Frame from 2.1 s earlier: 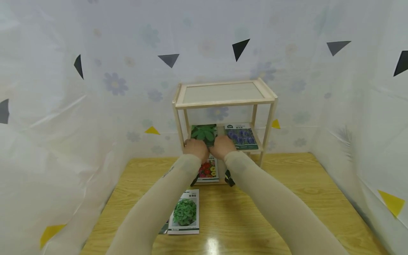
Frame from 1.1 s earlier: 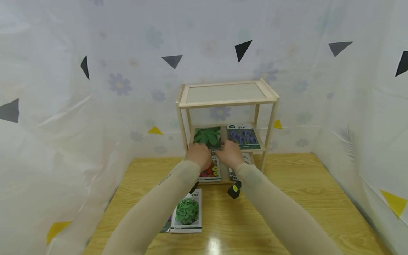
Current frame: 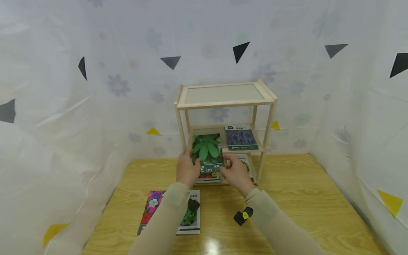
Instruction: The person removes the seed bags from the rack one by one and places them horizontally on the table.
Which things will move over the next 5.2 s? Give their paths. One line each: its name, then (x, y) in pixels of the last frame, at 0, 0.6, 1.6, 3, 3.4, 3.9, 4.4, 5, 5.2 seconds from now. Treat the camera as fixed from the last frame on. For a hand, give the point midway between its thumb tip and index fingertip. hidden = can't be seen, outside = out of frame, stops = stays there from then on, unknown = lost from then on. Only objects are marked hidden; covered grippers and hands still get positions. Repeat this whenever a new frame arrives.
dark green seed packet with leaf picture: (208, 153) (207, 159) (209, 164) (212, 175) (213, 178) (215, 184) (217, 194) (217, 202) (216, 205)
left hand: (198, 154) (198, 161) (199, 167) (201, 179) (203, 182) (205, 188) (208, 196) (210, 206) (212, 211)
right hand: (223, 161) (221, 163) (221, 163) (225, 175) (226, 178) (228, 184) (229, 194) (228, 203) (228, 205)

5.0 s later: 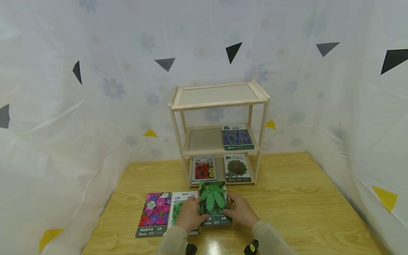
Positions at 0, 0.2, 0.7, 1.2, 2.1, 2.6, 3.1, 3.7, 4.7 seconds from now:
left hand: (208, 207) (209, 212) (210, 218) (211, 222) (210, 221) stops
right hand: (226, 203) (225, 206) (224, 209) stops

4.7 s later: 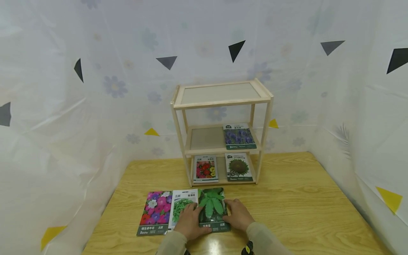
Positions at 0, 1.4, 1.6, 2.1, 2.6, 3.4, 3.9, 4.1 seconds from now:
right hand: (225, 210) (225, 209) (224, 209) (224, 208) (235, 197) (259, 167) (256, 157) (253, 154)

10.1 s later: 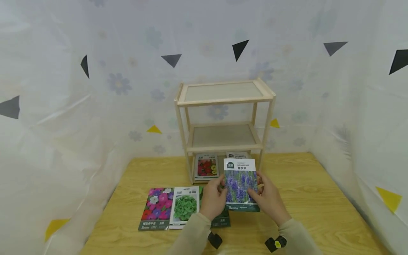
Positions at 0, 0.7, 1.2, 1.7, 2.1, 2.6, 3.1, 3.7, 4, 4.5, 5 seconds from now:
lavender seed packet: (242, 185) (239, 194) (240, 196) (239, 199) (241, 201) (242, 204) stops
left hand: (227, 181) (230, 195) (236, 203) (238, 210) (241, 212) (242, 214) stops
right hand: (252, 180) (251, 190) (251, 192) (251, 194) (252, 198) (252, 202) stops

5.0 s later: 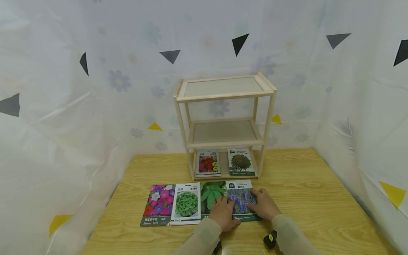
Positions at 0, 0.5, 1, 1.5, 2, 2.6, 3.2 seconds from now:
left hand: (241, 212) (241, 209) (220, 184) (212, 170) (212, 168) (211, 175) (211, 177)
right hand: (251, 198) (252, 196) (237, 181) (221, 169) (222, 168) (218, 172) (220, 174)

